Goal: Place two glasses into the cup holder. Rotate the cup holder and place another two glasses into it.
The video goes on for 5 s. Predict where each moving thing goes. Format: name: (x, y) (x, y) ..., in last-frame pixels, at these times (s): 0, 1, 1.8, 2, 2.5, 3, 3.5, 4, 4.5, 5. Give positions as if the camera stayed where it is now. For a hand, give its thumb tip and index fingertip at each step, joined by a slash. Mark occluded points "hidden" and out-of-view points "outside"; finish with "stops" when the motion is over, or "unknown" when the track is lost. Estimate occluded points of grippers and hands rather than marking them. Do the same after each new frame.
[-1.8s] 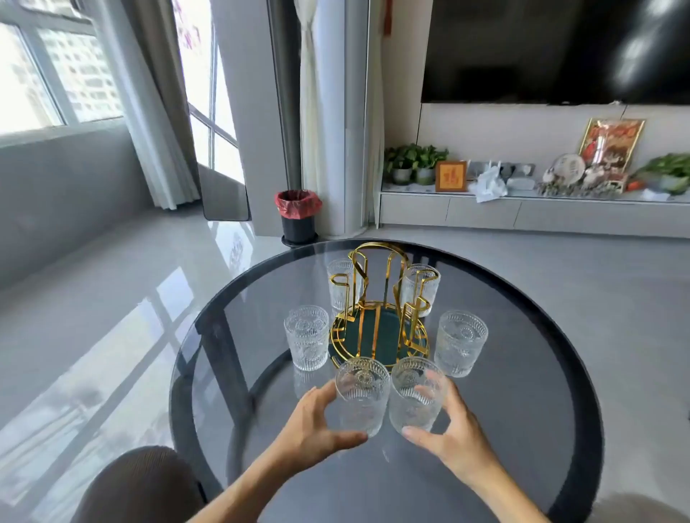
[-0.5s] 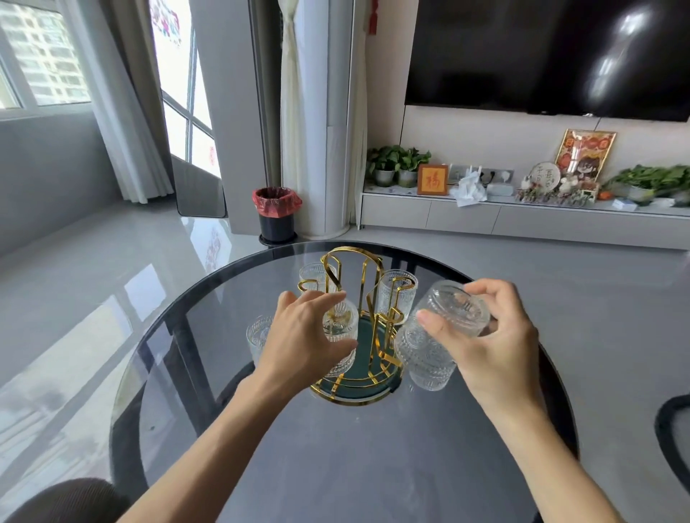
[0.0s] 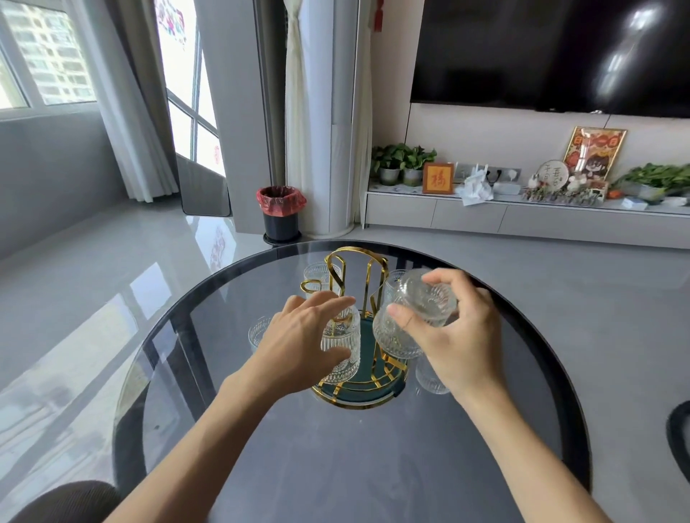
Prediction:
gold and green cup holder: (359, 343) (367, 346) (342, 337) stops
ribbed clear glass: (339, 345) (303, 281) stops
ribbed clear glass: (414, 314) (285, 335) stops
ribbed clear glass: (262, 335) (262, 335) (262, 335) (250, 337) (220, 335) (219, 325) (298, 307) (351, 340) (310, 267) (310, 267)
ribbed clear glass: (432, 374) (432, 374) (433, 350) (435, 330) (407, 302) (382, 327) (385, 329) (393, 329) (394, 329) (286, 290)
left hand: (354, 343)/(356, 289) (392, 281)/(395, 245) (236, 336)/(211, 299) (277, 362)/(235, 323) (254, 343)/(221, 332) (254, 332)/(207, 307) (335, 325)/(278, 271) (374, 347)/(361, 294) (340, 266)/(336, 263) (325, 269)/(324, 278)
right hand: (393, 309)/(422, 285) (439, 348)/(471, 323) (410, 359)/(444, 317) (415, 336)/(444, 302) (395, 295)/(430, 258) (369, 331)/(388, 304) (371, 329)/(387, 306) (378, 330)/(388, 302) (394, 292)/(389, 283) (371, 252)/(360, 256)

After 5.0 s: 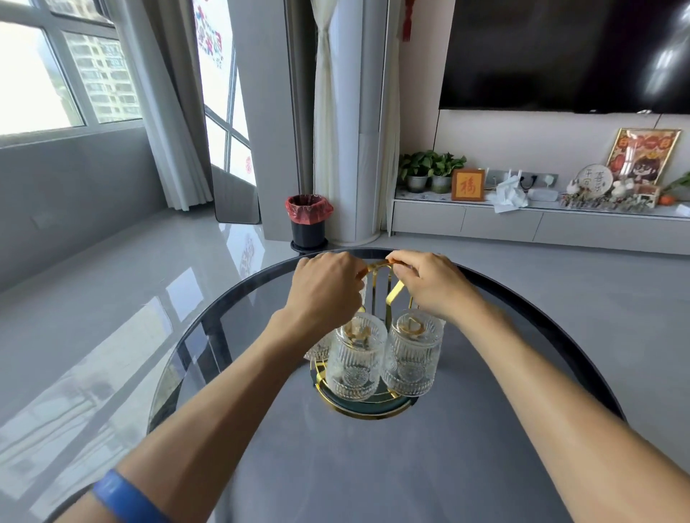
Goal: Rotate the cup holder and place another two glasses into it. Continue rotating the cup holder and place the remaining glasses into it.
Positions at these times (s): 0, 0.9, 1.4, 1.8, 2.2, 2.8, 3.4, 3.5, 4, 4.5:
gold and green cup holder: (369, 347) (358, 342) (358, 342) (358, 342) (358, 342) (339, 353) (307, 352) (304, 350) (297, 342) (297, 342)
ribbed clear glass: (436, 305) (436, 305) (436, 305) (436, 306) (478, 319) (418, 334) (333, 340) (330, 340) (330, 325) (330, 325)
left hand: (352, 278)/(351, 287) (340, 298)/(344, 263) (441, 400)/(441, 354) (415, 408)/(422, 370) (339, 303)/(346, 288) (349, 273)/(356, 265) (309, 266)/(315, 260) (302, 263)/(307, 257) (317, 299)/(302, 263) (313, 304)/(296, 264)
right hand: (398, 261)/(387, 265) (443, 298)/(426, 279) (434, 325)/(464, 289) (416, 309)/(445, 291) (457, 318)/(484, 287) (410, 362)/(407, 298) (317, 351)/(330, 292) (312, 347)/(323, 299) (366, 281)/(376, 267) (368, 295)/(359, 276)

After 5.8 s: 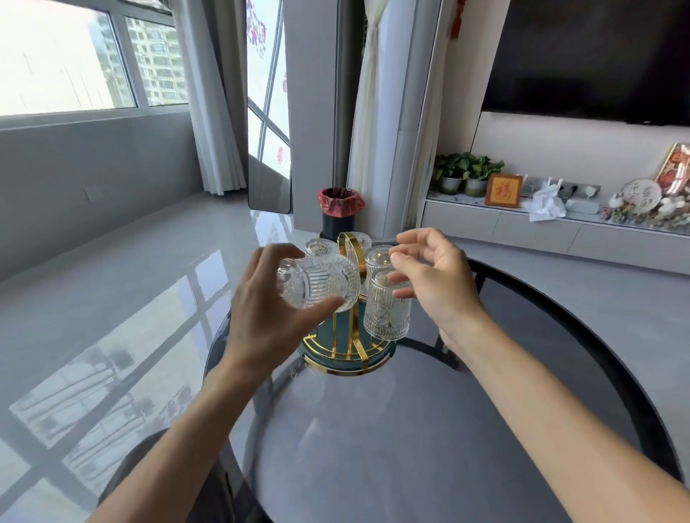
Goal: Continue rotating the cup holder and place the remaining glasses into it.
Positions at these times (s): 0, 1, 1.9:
gold and green cup holder: (348, 320) (394, 322) (448, 335)
ribbed clear glass: (319, 283) (388, 333) (427, 335)
left hand: (343, 301)/(301, 257) (409, 336)/(408, 295) (440, 330)/(444, 295)
right hand: (395, 255)/(396, 243) (405, 258)/(408, 286) (465, 264)/(471, 250)

